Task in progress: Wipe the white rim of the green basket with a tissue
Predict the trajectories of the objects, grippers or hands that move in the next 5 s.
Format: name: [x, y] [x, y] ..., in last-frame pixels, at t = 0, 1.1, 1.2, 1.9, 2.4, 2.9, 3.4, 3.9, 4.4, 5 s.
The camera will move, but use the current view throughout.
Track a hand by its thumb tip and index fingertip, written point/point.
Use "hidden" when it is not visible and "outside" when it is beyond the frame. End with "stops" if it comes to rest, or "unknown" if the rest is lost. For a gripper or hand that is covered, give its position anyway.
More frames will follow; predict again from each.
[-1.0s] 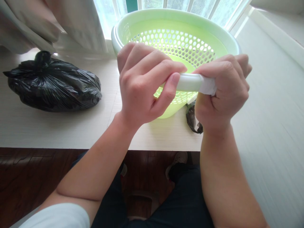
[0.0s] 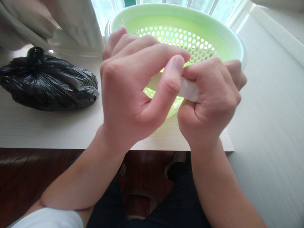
white tissue: [190, 89] [191, 88] [191, 88] [200, 88] [204, 88] [205, 88] [207, 87] [208, 87] [208, 88] [203, 88]
left hand: [175, 60]/[185, 68] [178, 73]/[177, 81] [178, 73]/[178, 80] [177, 74]/[178, 81] [175, 72]/[175, 80] [169, 75]/[172, 79] [167, 72]/[172, 77] [164, 74]/[171, 77] [162, 72]/[170, 79] [161, 68]/[168, 76]
right hand: [200, 86]/[178, 85] [194, 87]/[177, 78] [195, 88]/[177, 78] [198, 81]/[185, 79] [203, 77]/[186, 79] [206, 77]/[186, 80] [208, 77]/[188, 81] [207, 79]/[189, 81] [208, 79]/[189, 80] [205, 88]/[188, 84]

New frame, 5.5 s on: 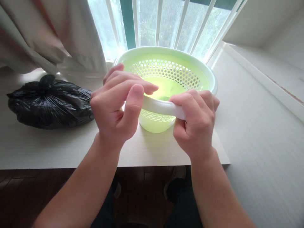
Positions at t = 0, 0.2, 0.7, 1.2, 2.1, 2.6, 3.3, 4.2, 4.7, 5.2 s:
white tissue: [180, 112] [176, 112] [167, 111] [167, 114] [167, 112] [171, 112] [175, 110] [189, 108] [182, 114] [184, 112]
left hand: [141, 85]/[160, 96] [153, 95]/[168, 101] [155, 95]/[166, 98] [153, 97]/[165, 98] [154, 98]/[165, 97] [154, 99]/[165, 97] [155, 99]/[165, 99] [153, 99]/[163, 99] [151, 98]/[162, 100] [151, 99]/[160, 103]
right hand: [184, 114]/[171, 107] [180, 113]/[167, 106] [165, 110]/[162, 100] [172, 118]/[162, 98] [171, 113]/[161, 99] [175, 113]/[162, 99] [177, 110]/[165, 99] [193, 107]/[180, 103] [187, 113]/[170, 102] [185, 108]/[173, 106]

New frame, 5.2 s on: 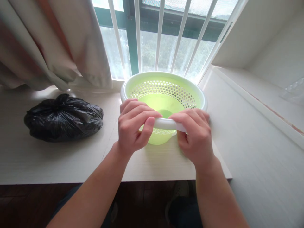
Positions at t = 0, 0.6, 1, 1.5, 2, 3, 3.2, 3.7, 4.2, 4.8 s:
green plastic basket with white rim: [162, 106] [164, 105] [165, 104] [167, 103] stops
white tissue: [181, 127] [179, 127] [171, 127] [163, 123] [162, 122] [171, 123] [171, 123] [167, 122] [170, 122] [174, 122]
left hand: [152, 117]/[160, 120] [148, 116]/[158, 119] [143, 111]/[153, 118] [158, 116]/[162, 115] [158, 116]/[164, 116] [166, 120]/[164, 117] [167, 120]/[163, 117] [163, 118]/[164, 114] [162, 117]/[163, 117] [161, 117]/[162, 118]
right hand: [181, 124]/[171, 122] [182, 121]/[172, 121] [175, 123]/[167, 121] [167, 121]/[162, 120] [166, 121]/[160, 114] [179, 121]/[170, 116] [174, 121]/[166, 117] [168, 119]/[164, 115] [175, 118]/[166, 115] [184, 122]/[172, 117]

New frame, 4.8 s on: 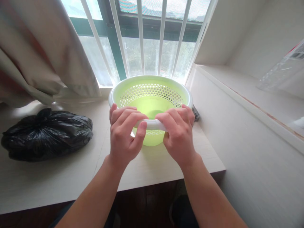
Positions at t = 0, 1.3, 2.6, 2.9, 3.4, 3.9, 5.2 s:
white tissue: [161, 125] [164, 126] [169, 124] [171, 124] [173, 125] [174, 126] [180, 123]
left hand: [144, 122]/[147, 123] [144, 127]/[153, 118] [143, 124]/[150, 120] [139, 122]/[147, 120] [134, 122]/[143, 121] [130, 120]/[140, 120] [127, 119]/[137, 122]
right hand: [170, 124]/[157, 121] [172, 125]/[159, 121] [176, 123]/[164, 121] [177, 122]/[166, 120] [178, 122]/[168, 121] [178, 122]/[168, 121] [182, 120]/[175, 116]

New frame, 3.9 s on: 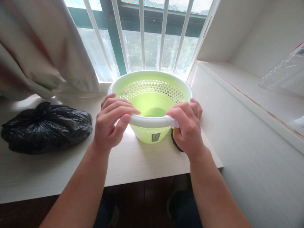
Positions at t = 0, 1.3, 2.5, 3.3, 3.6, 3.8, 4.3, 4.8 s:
white tissue: [172, 122] [179, 119] [185, 125] [172, 163] [169, 162] [168, 165] [176, 168] [165, 139]
left hand: [128, 115]/[138, 116] [125, 113]/[135, 117] [132, 118]/[138, 109] [165, 183]/[159, 168] [156, 181]/[151, 166] [151, 179]/[147, 164] [155, 169]/[152, 156] [149, 160]/[150, 155]
right hand: [177, 119]/[167, 117] [181, 116]/[174, 112] [185, 126]/[200, 121] unknown

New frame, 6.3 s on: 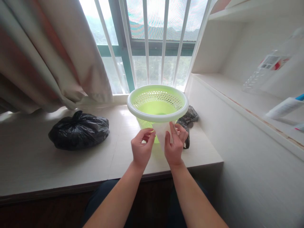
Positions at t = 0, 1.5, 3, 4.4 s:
green plastic basket with white rim: [158, 111] [158, 111] [152, 108] [147, 105]
white tissue: [162, 133] [174, 123] [158, 123] [149, 118]
left hand: [155, 132]/[153, 131] [150, 114]/[158, 108] [152, 117]/[155, 108] [147, 111]/[148, 110]
right hand: [167, 133]/[170, 122] [171, 129]/[187, 118] [161, 112]/[157, 112] [150, 107]/[149, 111]

